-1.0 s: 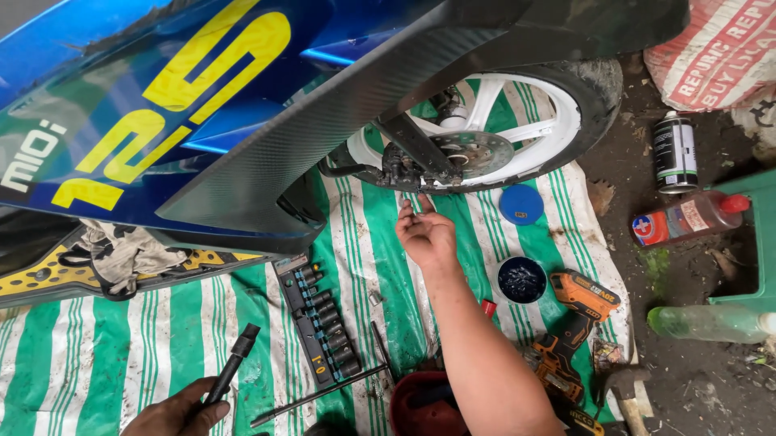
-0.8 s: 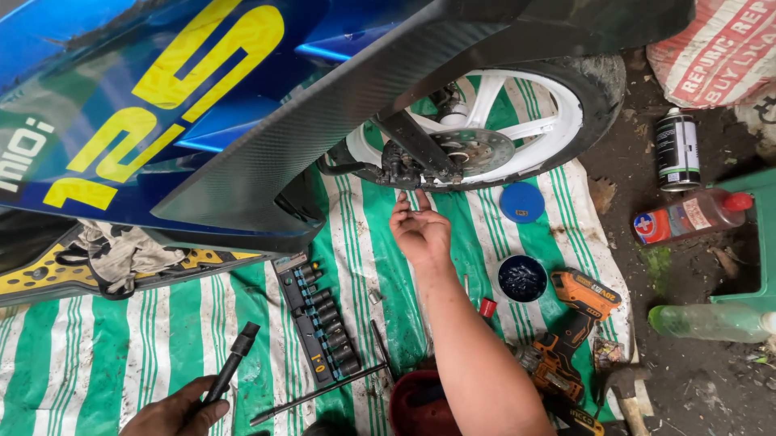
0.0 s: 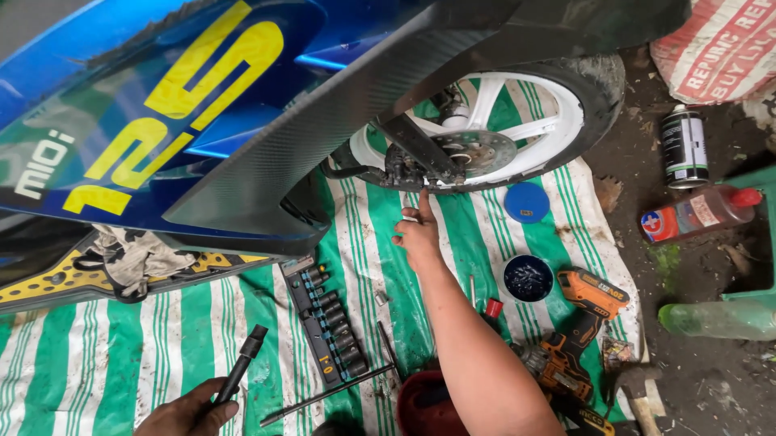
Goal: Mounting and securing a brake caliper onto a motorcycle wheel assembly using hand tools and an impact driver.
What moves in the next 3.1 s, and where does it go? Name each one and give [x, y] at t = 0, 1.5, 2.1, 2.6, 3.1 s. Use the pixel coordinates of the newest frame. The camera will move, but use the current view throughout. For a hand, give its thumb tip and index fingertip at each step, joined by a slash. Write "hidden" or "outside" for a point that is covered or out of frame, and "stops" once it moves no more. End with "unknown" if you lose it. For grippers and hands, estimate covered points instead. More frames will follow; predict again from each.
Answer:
black ratchet wrench with socket extension: [236, 373] [231, 394] [295, 365] [244, 374] [233, 388]
left hand: [236, 394]/[231, 382] [221, 417]/[224, 385] [298, 361]/[290, 350] [233, 363]/[227, 359] [206, 392]/[169, 417]
right hand: [399, 226]/[423, 189] [674, 366]/[651, 292] [684, 344]/[662, 280] [679, 323]/[657, 259] [672, 316]/[650, 257]

